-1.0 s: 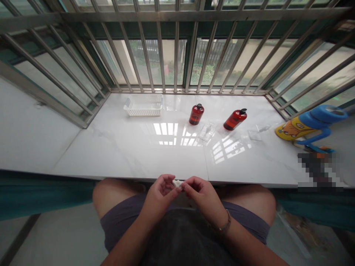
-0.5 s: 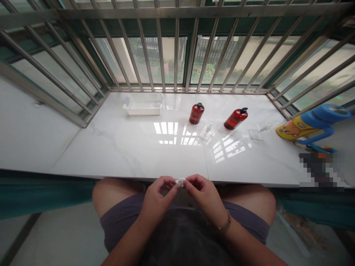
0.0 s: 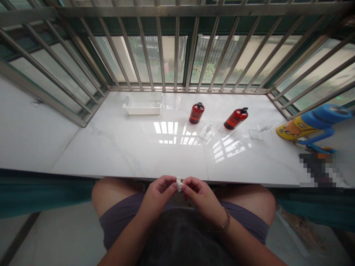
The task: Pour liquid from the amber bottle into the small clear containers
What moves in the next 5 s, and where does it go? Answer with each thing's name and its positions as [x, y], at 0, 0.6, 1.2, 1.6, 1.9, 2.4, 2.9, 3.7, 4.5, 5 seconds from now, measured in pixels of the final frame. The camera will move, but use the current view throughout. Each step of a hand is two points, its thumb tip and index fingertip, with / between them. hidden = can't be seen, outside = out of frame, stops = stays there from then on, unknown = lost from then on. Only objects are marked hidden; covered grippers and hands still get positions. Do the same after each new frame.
crumpled white tissue: [179, 185] [183, 190] [193, 151] [191, 142] [182, 150] [192, 142] [171, 158] [175, 147] [178, 158] [189, 138]
left hand: [178, 185]/[177, 182] [181, 189]/[184, 192] [125, 187]/[112, 181] [112, 177]/[103, 178] unknown
right hand: [181, 186]/[181, 190] [181, 194]/[179, 190] [192, 152]/[193, 151] [191, 142]/[192, 143] [183, 151]/[184, 153] [192, 143]/[192, 144] [173, 157]/[174, 158] [175, 147]/[176, 148] [180, 154]/[178, 159] [187, 138]/[187, 137]

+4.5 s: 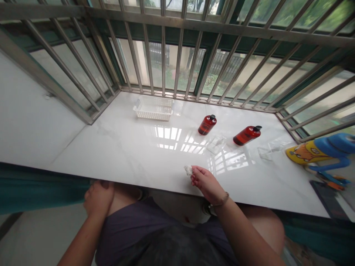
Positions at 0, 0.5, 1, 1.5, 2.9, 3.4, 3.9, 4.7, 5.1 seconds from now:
crumpled white tissue: [188, 170] [199, 149] [174, 157] [187, 154] [185, 156] [192, 149] [164, 168] [172, 161] [194, 147]
right hand: [192, 166]/[188, 171] [197, 149]/[196, 148] [176, 155]/[175, 158] [189, 151]/[190, 153] [189, 152]/[188, 152] [192, 151]/[190, 151] [166, 169]/[163, 168] [173, 163]/[171, 161] [195, 147]/[194, 148]

